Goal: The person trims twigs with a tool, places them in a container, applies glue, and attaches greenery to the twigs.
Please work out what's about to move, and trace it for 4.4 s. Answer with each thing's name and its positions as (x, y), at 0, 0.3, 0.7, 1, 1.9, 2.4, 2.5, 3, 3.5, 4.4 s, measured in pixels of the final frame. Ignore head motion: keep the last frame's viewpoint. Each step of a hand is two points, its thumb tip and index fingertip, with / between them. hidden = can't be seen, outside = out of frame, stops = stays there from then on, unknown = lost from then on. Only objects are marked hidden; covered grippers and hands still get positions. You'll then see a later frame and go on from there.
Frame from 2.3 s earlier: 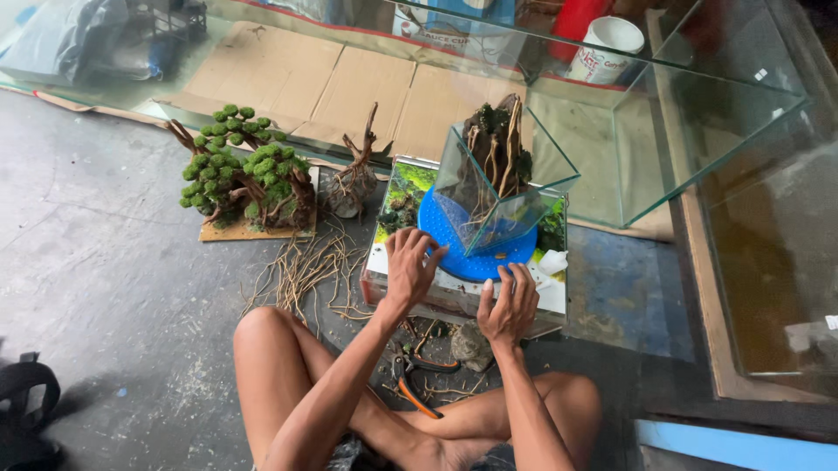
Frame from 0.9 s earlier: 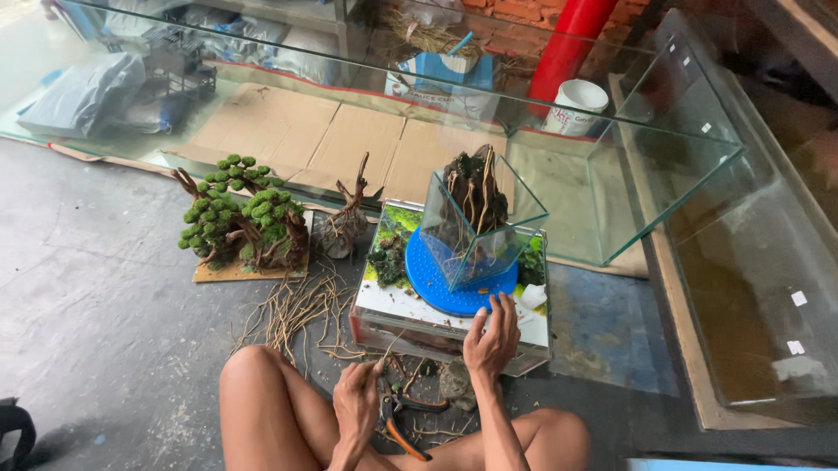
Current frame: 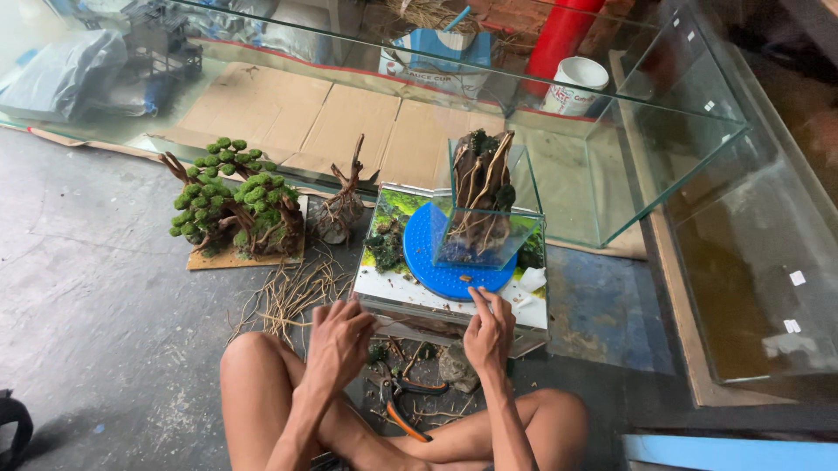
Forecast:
long thin twig: (390, 323) (353, 341) (352, 344) (365, 365) (372, 378) (397, 360) (404, 360) (418, 376) (306, 399) (281, 385)
orange-handled pruning shears: (399, 399) (399, 399) (399, 399) (399, 399) (399, 399) (402, 403) (397, 400) (419, 382) (465, 339) (466, 349)
left hand: (377, 324)/(372, 333) (332, 333)/(330, 343) (332, 346)/(332, 362) (357, 363)/(355, 388) (426, 318)/(433, 328) (412, 268)/(419, 290) (408, 266)/(416, 286) (413, 290)/(413, 305) (428, 325)/(428, 333) (421, 339)/(420, 350)
right hand: (480, 311)/(470, 290) (468, 315)/(460, 291) (456, 323)/(437, 309) (469, 332)/(460, 328) (448, 306)/(440, 326) (377, 398)/(398, 368) (375, 423)/(398, 378) (425, 400)/(427, 382) (477, 362)/(486, 326) (487, 363)/(481, 340)

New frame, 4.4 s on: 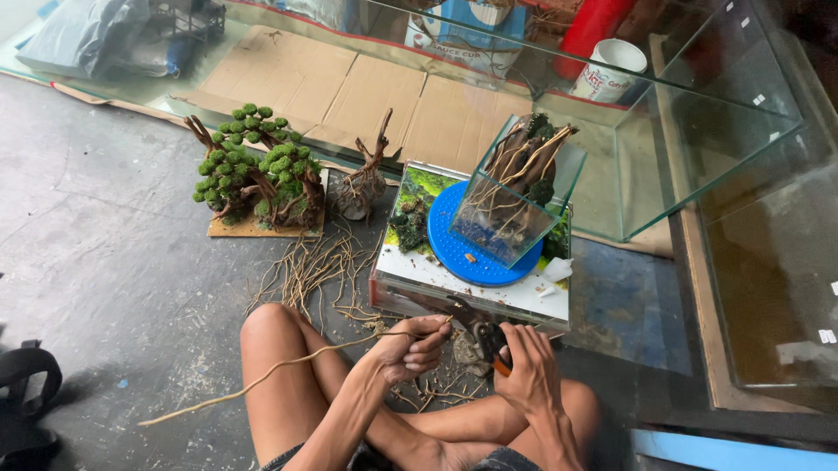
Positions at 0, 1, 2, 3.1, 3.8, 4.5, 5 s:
long thin twig: (304, 358) (315, 387) (446, 407) (431, 410) (433, 411) (401, 408) (389, 412)
orange-handled pruning shears: (486, 335) (489, 347) (473, 360) (469, 359) (480, 367) (479, 363) (492, 365)
left hand: (443, 323)/(443, 334) (443, 331)/(438, 341) (437, 327)/(430, 348) (436, 329)/(442, 350) (436, 332)/(437, 356) (439, 337)/(440, 353) (431, 338)/(429, 353)
right hand: (506, 351)/(502, 328) (504, 372)/(500, 338) (482, 383)/(487, 344) (474, 385)/(480, 342) (491, 393)/(485, 373) (489, 389)/(488, 358) (506, 397)/(494, 355)

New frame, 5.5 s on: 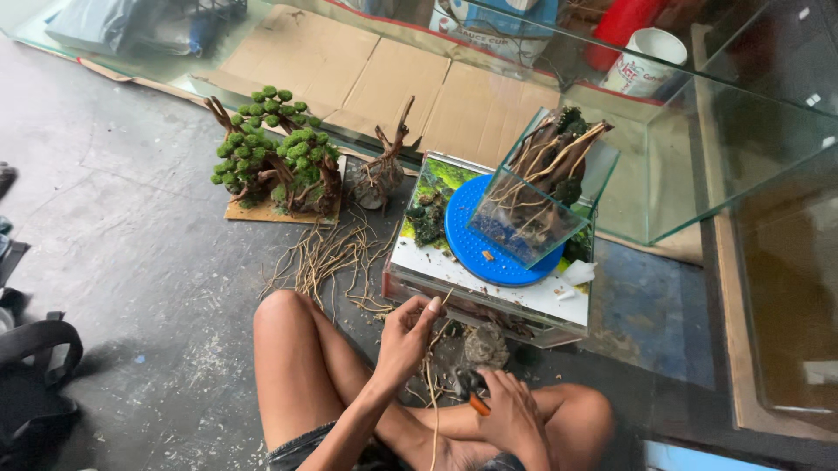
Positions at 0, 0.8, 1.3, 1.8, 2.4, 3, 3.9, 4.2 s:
long thin twig: (431, 386) (449, 327) (706, 274) (762, 125) (623, 97) (584, 113) (603, 132) (627, 131)
orange-handled pruning shears: (473, 390) (423, 395) stops
left hand: (438, 300)/(440, 322) (366, 258)/(375, 260) (489, 189)/(486, 186) (526, 178)/(521, 182) (529, 181)/(518, 194) (524, 190)/(522, 190) stops
right hand: (481, 404)/(478, 371) (482, 393)/(490, 344) (783, 315)/(741, 291) outside/(790, 111) (639, 39)/(630, 76) (593, 97)/(592, 106) (601, 123)/(601, 117) (628, 106)/(622, 101)

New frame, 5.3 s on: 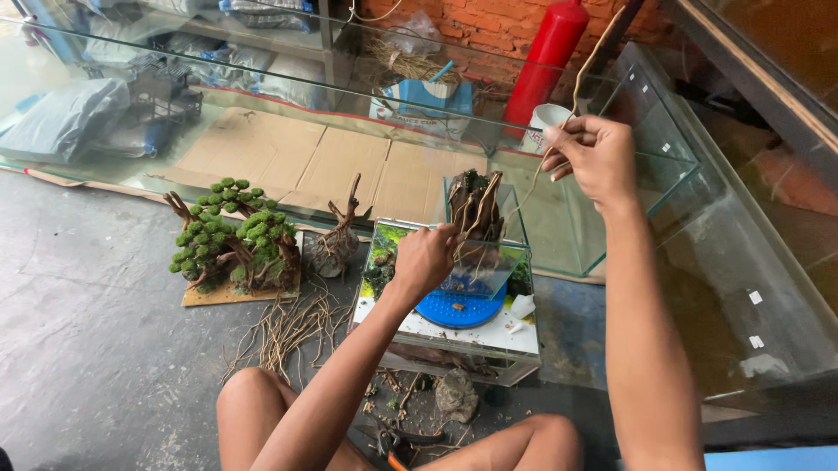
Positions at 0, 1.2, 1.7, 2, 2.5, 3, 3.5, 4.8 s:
long thin twig: (543, 157) (485, 167) (508, 169) (512, 181) (518, 191) (511, 193) (502, 194) (498, 191)
left hand: (457, 242)/(457, 240) (455, 236)/(454, 242) (457, 241)/(457, 243) (499, 185)/(490, 157) (524, 169)/(525, 165) (520, 174)/(520, 170) (510, 169)/(510, 167) (498, 168)/(501, 164)
right hand: (544, 130)/(551, 135) (474, 152)/(481, 153) (502, 175)/(504, 172) (505, 184)/(507, 186) (507, 197)/(514, 198) (512, 218)/(504, 225) (506, 219)/(501, 218) (501, 213)/(501, 207)

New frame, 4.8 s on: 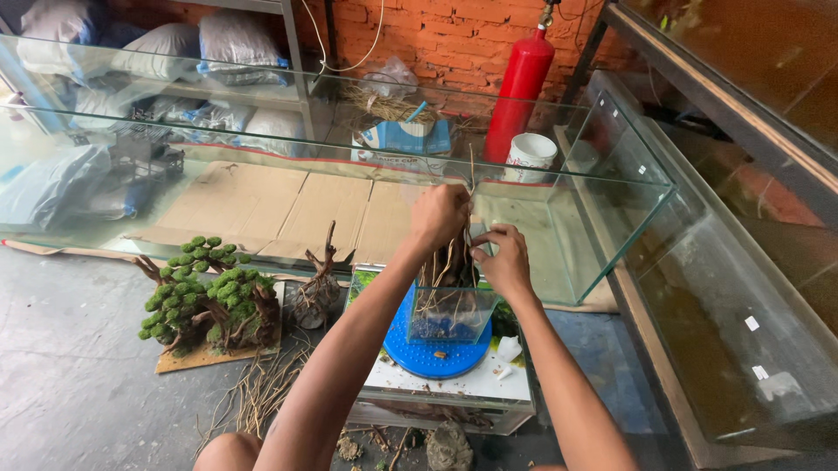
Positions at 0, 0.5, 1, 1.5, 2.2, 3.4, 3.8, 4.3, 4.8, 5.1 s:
right hand: (475, 252)/(474, 246) (474, 243)/(475, 236) (475, 241)/(472, 236) (478, 244)/(470, 236) (479, 246)/(472, 237) (471, 240)/(469, 241) (474, 246)/(471, 245) (535, 296)/(540, 274) (503, 363)/(519, 331) (511, 339)/(514, 339)

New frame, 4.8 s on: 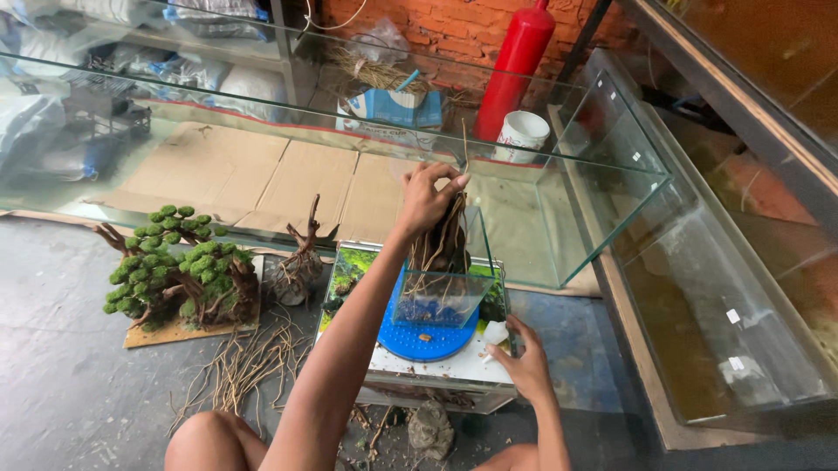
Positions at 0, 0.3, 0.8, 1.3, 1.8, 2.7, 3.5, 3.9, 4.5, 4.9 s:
small white glue bottle: (495, 334) (504, 320) (512, 223) (503, 211) (500, 204) stops
right hand: (490, 347)/(507, 316) (499, 324)/(501, 323) (505, 228)/(509, 212) (492, 216)/(499, 204) (490, 209)/(497, 197) stops

